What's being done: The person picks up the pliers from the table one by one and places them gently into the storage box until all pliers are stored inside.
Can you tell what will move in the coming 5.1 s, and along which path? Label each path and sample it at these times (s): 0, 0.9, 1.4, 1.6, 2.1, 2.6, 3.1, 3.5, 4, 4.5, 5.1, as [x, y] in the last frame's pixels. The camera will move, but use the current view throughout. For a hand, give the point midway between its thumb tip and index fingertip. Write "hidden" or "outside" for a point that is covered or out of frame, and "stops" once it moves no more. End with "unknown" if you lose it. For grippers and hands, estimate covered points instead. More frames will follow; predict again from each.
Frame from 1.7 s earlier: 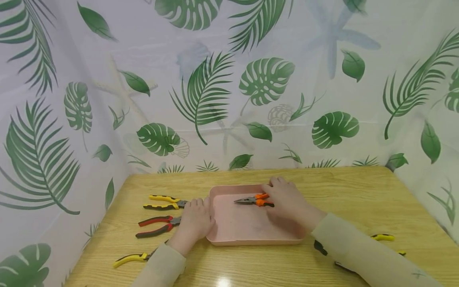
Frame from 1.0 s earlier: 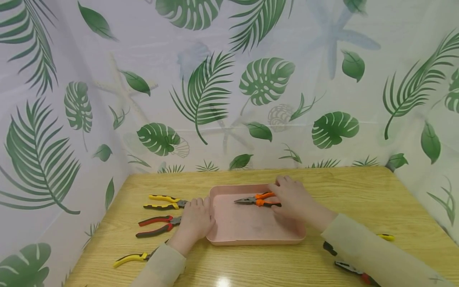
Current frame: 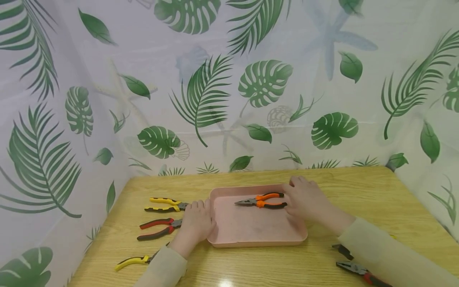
right hand: [286, 194] [295, 193] [300, 196] [302, 197] [307, 199] [312, 202] [317, 205] [320, 207] [324, 210] [327, 212] [335, 216]

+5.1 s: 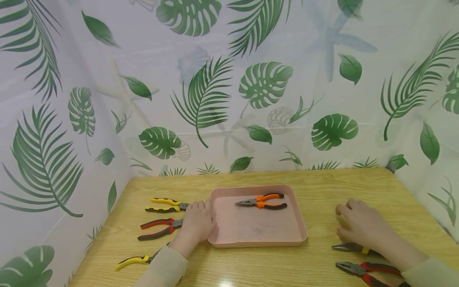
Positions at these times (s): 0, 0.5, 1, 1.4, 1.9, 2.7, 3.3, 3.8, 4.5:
right hand: [335, 217] [341, 220] [347, 224] [354, 229] [358, 235] [360, 241] [358, 240] stops

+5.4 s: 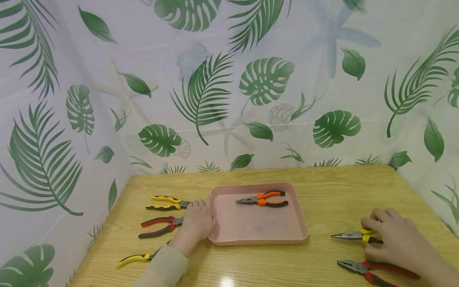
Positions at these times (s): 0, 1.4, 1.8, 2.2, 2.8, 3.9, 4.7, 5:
yellow and black needle-nose pliers: [363, 236] [356, 226] [352, 225] [347, 222] [341, 220] [329, 215] [322, 214] [318, 213]
right hand: [358, 230] [351, 222] [346, 220] [342, 217] [335, 215] [325, 209] [318, 208] [316, 207]

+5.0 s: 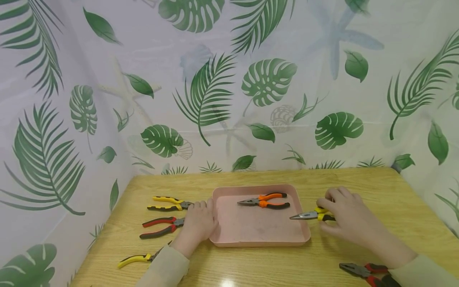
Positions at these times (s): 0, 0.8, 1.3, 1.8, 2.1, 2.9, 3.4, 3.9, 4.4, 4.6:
yellow and black needle-nose pliers: [321, 214] [314, 213] [310, 212] [306, 212] [304, 211] [294, 212] [286, 213] [279, 211] [273, 212] [270, 213]
right hand: [318, 209] [311, 208] [309, 208] [303, 207] [301, 207] [292, 204] [285, 207] [280, 206] [275, 206] [273, 207]

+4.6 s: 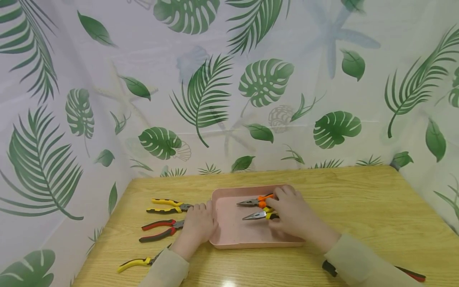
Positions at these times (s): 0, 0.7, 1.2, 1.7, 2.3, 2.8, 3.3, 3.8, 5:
yellow and black needle-nose pliers: [270, 214] [264, 219] stops

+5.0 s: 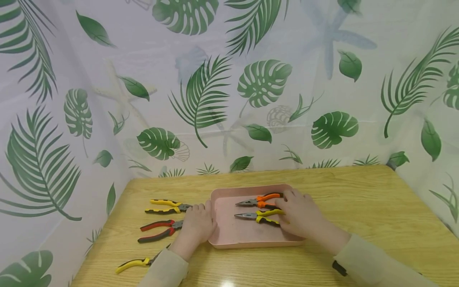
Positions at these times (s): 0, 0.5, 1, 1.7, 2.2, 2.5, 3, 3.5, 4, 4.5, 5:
right hand: [278, 205] [286, 205] [289, 202] [297, 212] [301, 212] [302, 212] [305, 215] [310, 217] [316, 218] [324, 222] [328, 226]

